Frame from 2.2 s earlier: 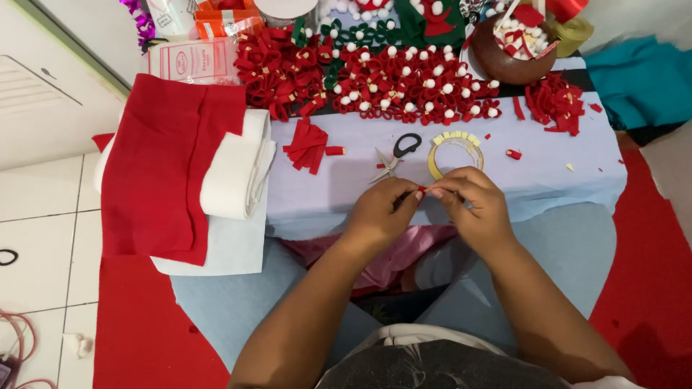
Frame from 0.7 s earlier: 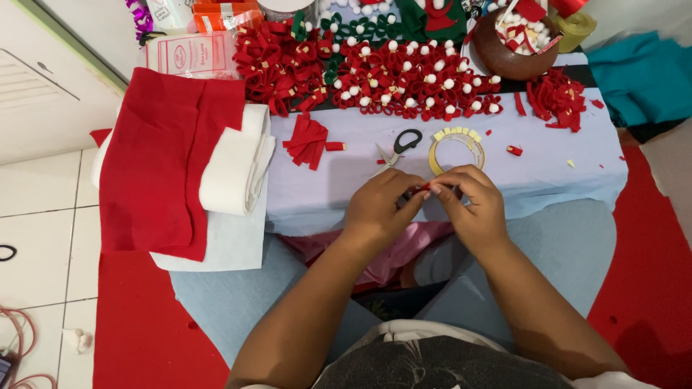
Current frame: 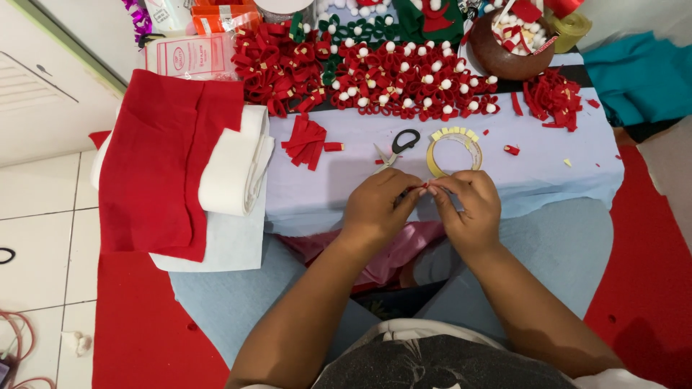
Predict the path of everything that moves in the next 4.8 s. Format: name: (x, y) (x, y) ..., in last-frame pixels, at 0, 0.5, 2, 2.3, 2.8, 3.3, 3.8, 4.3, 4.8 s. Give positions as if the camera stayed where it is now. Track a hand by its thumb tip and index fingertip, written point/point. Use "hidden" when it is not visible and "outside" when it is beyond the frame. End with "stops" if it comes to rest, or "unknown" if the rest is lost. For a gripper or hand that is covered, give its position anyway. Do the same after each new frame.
red felt strip: (425, 186) (424, 188) (425, 191) (426, 190) (347, 140) (353, 149) stops
left hand: (419, 191)/(421, 185) (418, 190)/(419, 187) (414, 194)/(417, 186) (417, 196)/(421, 185) (345, 152)/(337, 131) (291, 144)/(290, 135) (301, 149)/(297, 147) (302, 131)/(304, 126) (298, 139)/(294, 134)
right hand: (432, 184)/(432, 180) (431, 184)/(426, 180) (433, 188)/(431, 189) (433, 190)/(431, 190) (402, 209)/(395, 197) (410, 202)/(403, 195) (409, 203)/(403, 200) (416, 197)/(410, 195) (416, 201)/(410, 199)

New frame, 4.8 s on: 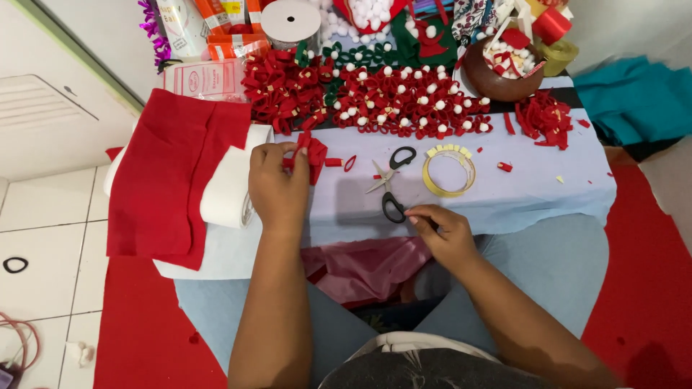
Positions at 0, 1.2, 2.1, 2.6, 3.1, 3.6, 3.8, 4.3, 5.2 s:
red felt strip: (302, 146) (414, 203) (423, 205) (418, 201) (422, 208) (422, 206) (419, 207) (398, 194) (413, 198)
left hand: (302, 155)/(299, 151) (408, 220)/(411, 213) (423, 212)/(421, 201) (422, 206)/(416, 201) (426, 215)/(423, 208) (421, 210)/(420, 205) (421, 211)/(418, 206) (400, 190)/(400, 190) (419, 204)/(416, 204)
right hand: (413, 215)/(407, 213) (419, 211)/(417, 210) (428, 207)/(430, 208) (419, 214)/(413, 213) (425, 214)/(421, 220) (424, 215)/(415, 222) (422, 219)/(412, 221) (414, 223)/(413, 214) (476, 160)/(478, 159)

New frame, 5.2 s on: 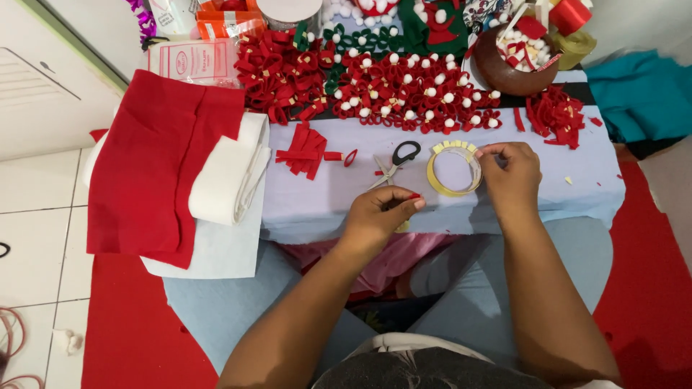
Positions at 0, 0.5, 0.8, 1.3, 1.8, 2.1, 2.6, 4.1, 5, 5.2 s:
red felt strip: (415, 197) (410, 194) (421, 202) (432, 218) (428, 206) (427, 210) (435, 212) (438, 209) stops
left hand: (422, 204)/(418, 203) (418, 199)/(415, 201) (431, 210)/(426, 205) (434, 227)/(435, 221) (429, 214)/(429, 211) (425, 215)/(427, 208) (427, 207)/(433, 207) (434, 206)/(439, 198) (439, 210)/(437, 204) (440, 213)/(438, 206)
right hand: (481, 156)/(483, 154) (480, 152)/(483, 156) (470, 157)/(474, 159) (464, 160)/(468, 161) (441, 204)/(449, 176) (432, 209)/(439, 178) (450, 203)/(468, 173) (449, 209)/(465, 188) (449, 210)/(464, 181) (448, 211)/(463, 180)

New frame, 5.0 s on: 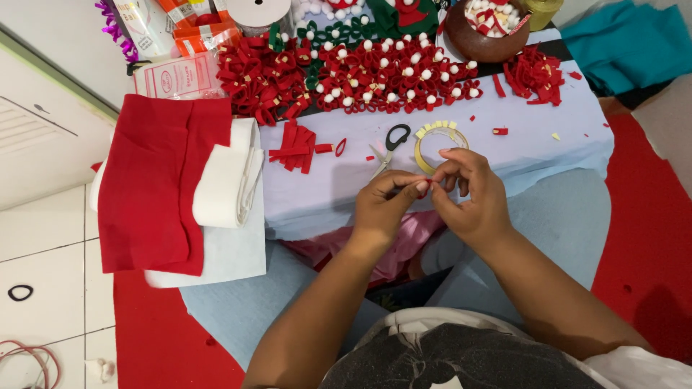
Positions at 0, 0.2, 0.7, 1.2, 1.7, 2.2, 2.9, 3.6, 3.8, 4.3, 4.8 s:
red felt strip: (427, 182) (428, 183) (424, 190) (427, 184) (418, 178) (417, 178) (415, 173) (421, 177) stops
left hand: (426, 185)/(423, 179) (426, 187)/(424, 181) (425, 187)/(425, 178) (428, 193)/(425, 183) (415, 184)/(415, 179) (413, 182)/(415, 178) (411, 182)/(411, 175) (420, 184)/(421, 177) (422, 186)/(421, 178) (413, 182)/(413, 176) (416, 182)/(416, 178)
right hand: (436, 184)/(444, 153) (434, 184)/(444, 152) (429, 183)/(447, 147) (431, 183)/(452, 149) (436, 181)/(438, 174) (427, 181)/(427, 180) (429, 178)/(428, 175) (427, 175)/(428, 172) (426, 176)/(427, 173) (424, 177)/(431, 173) (426, 175)/(424, 170)

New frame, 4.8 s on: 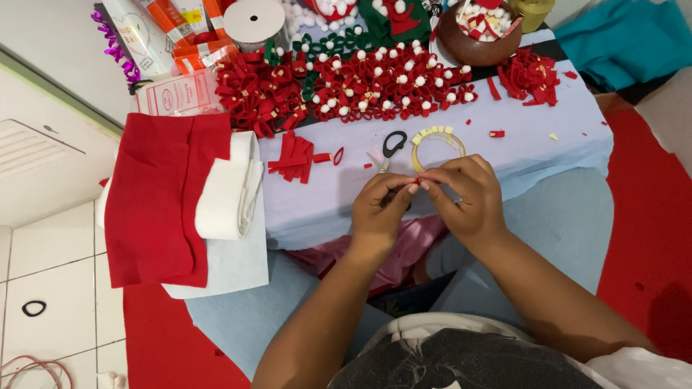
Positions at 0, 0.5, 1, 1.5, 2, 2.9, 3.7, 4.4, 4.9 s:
red felt strip: (416, 182) (420, 186) (420, 185) (429, 204) (391, 203) (393, 213) stops
small yellowish wad of tape backing: hidden hidden hidden hidden hidden hidden hidden (302, 202) (293, 182)
left hand: (415, 186)/(415, 181) (419, 190)/(418, 185) (415, 188)/(417, 182) (413, 201)/(413, 191) (357, 177)/(359, 169) (340, 161)/(341, 150) (330, 164)/(334, 153) (284, 184)/(285, 171) (275, 151)/(269, 151)
right hand: (423, 178)/(421, 173) (425, 182)/(423, 181) (429, 176)/(429, 178) (426, 204)/(427, 188) (387, 292)/(376, 280) (393, 281)/(386, 271) (408, 260)/(399, 250) stops

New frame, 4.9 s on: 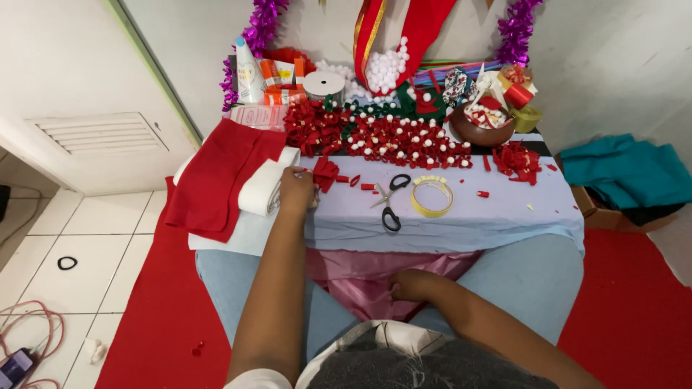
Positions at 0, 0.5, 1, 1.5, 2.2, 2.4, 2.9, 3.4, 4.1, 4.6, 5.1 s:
red felt strip: (304, 171) (341, 167) (375, 185) (361, 159) (366, 159) (361, 164) (361, 161) (346, 152) (349, 155) (358, 157) (372, 160)
yellow tape roll: (431, 197) (431, 197) (431, 197) (431, 197) (431, 197) (431, 197) (417, 193) (371, 201) (374, 174) (380, 181) (380, 181)
black-handled scissors: (387, 198) (387, 198) (384, 182) (386, 176) (389, 166) (390, 163) (390, 163) (390, 163) (390, 163) hidden hidden
small yellowish wad of tape backing: (315, 199) (342, 200) (364, 210) (354, 180) (350, 182) (352, 182) (351, 181) (338, 175) (342, 176) (347, 178) (356, 180)
left hand: (309, 170)/(304, 171) (329, 170)/(332, 168) (360, 184)/(361, 182) (350, 154)/(352, 153) (349, 157)/(351, 155) (349, 157)/(352, 155) (350, 156)/(351, 153) (331, 152)/(334, 149) (336, 153)/(339, 150) (345, 154)/(348, 151) (358, 156)/(360, 151)
right hand: (394, 297)/(389, 292) (385, 278)/(381, 276) (385, 218)/(381, 217) (369, 168)/(368, 165) (383, 159)/(381, 157) (363, 181)/(362, 179) (390, 198)/(428, 161) (353, 216)/(388, 165) (354, 188)/(378, 145) (400, 152)/(399, 151) (383, 161)/(385, 159)

